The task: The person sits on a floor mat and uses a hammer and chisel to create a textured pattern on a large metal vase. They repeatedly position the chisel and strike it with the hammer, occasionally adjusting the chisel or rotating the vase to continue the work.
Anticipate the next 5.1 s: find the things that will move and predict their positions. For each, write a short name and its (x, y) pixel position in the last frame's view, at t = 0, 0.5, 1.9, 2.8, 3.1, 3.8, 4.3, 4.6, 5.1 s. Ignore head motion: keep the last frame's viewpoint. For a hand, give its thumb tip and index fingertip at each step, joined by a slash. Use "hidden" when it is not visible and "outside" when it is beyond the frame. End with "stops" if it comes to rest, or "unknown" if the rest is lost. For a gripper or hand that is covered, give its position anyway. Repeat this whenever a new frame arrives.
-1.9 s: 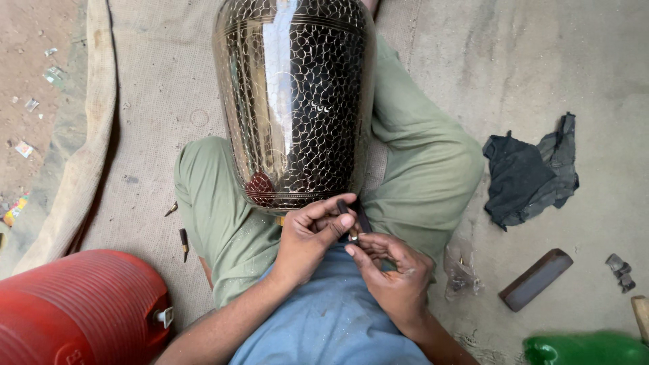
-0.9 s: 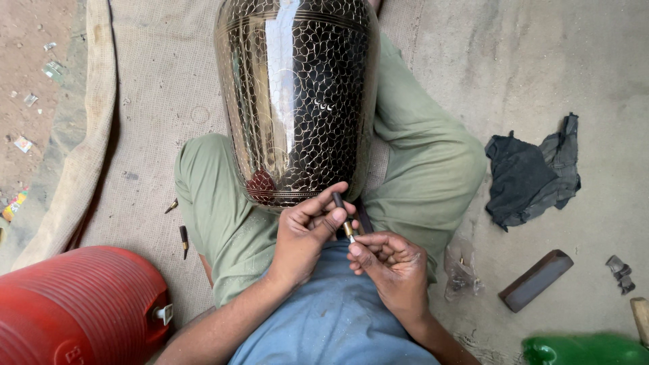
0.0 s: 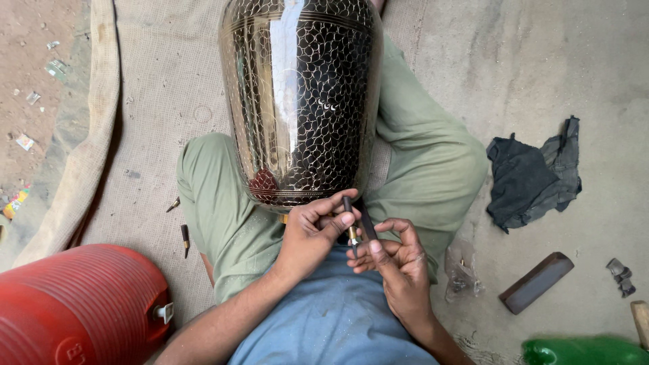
small chisel with dark handle and brass collar: (350, 225) (355, 227) (273, 104) (317, 127) (317, 129) (324, 128) (323, 132) (325, 128) (324, 134)
wooden stick mallet: (642, 322) (642, 322) (425, 203) (415, 135) (464, 77) (406, 100) (409, 119) (421, 89) (387, 123)
left hand: (349, 217)/(354, 192) (355, 225)/(363, 210) (290, 125)/(276, 88) (326, 151)/(336, 107) (316, 146)/(333, 109) (321, 148)/(338, 111) (327, 148)/(340, 110) (325, 147)/(339, 112) (323, 150)/(340, 117)
right hand: (375, 243)/(377, 226) (359, 253)/(385, 228) (403, 226)/(403, 206) (417, 166)/(432, 142) (417, 140)/(423, 111) (417, 133)/(416, 113) (415, 133)/(412, 116) (406, 136)/(405, 115) (406, 139)/(404, 122)

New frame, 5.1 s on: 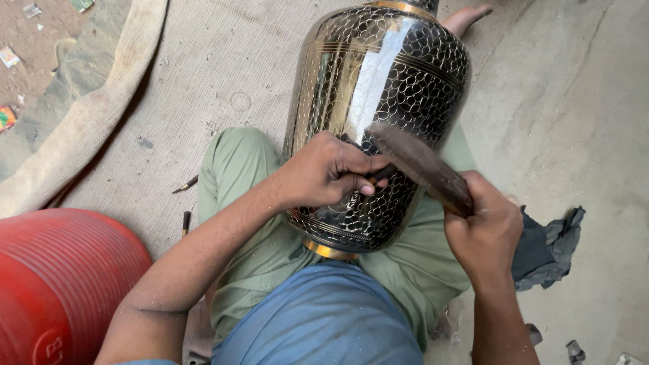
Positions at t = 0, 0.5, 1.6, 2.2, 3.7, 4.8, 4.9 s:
small chisel with dark handle and brass collar: (380, 175) (385, 173) (387, 172) (397, 173) (185, 228) stops
small chisel with dark handle: (187, 185) (187, 185) (187, 185) (187, 185) (183, 158) (241, 99) (267, 121)
wooden stick mallet: (422, 167) (478, 166) (435, 162) (432, 152) (457, 216) (448, 215) (447, 215)
left hand: (366, 184)/(396, 160) (366, 184)/(397, 162) (371, 178)/(405, 157) (376, 183)/(412, 162) (194, 154)/(188, 153) (255, 131)/(252, 97) (277, 149)/(275, 113)
right hand: (444, 195)/(449, 179) (443, 201)/(451, 181) (454, 197)/(456, 185) (448, 188)/(457, 172) (441, 217)/(442, 209) (438, 212)/(433, 205) (441, 210)/(434, 202)

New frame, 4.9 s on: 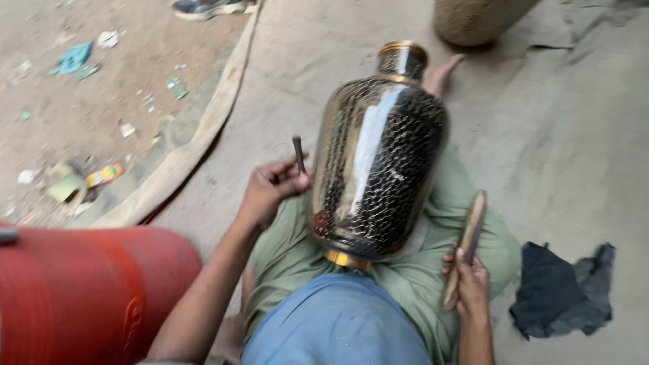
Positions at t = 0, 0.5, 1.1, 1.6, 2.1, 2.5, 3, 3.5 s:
small chisel with dark handle: (299, 159) (351, 168) (372, 175) (383, 178) stops
wooden stick mallet: (465, 249) (431, 263) (434, 216) (421, 182) (435, 160) (432, 166) (447, 126) (411, 161)
left hand: (306, 181)/(306, 155) (355, 191)/(355, 163) (376, 196)/(377, 168) (375, 197)/(388, 173) (382, 200)/(388, 176) (383, 198)/(387, 170) stops
right hand: (458, 243)/(452, 238) (429, 273)/(422, 260) (426, 247)/(445, 232) (454, 206)/(449, 184) (463, 196)/(458, 182) (472, 197)/(461, 173) (452, 178)/(449, 155) (447, 176)/(446, 153)

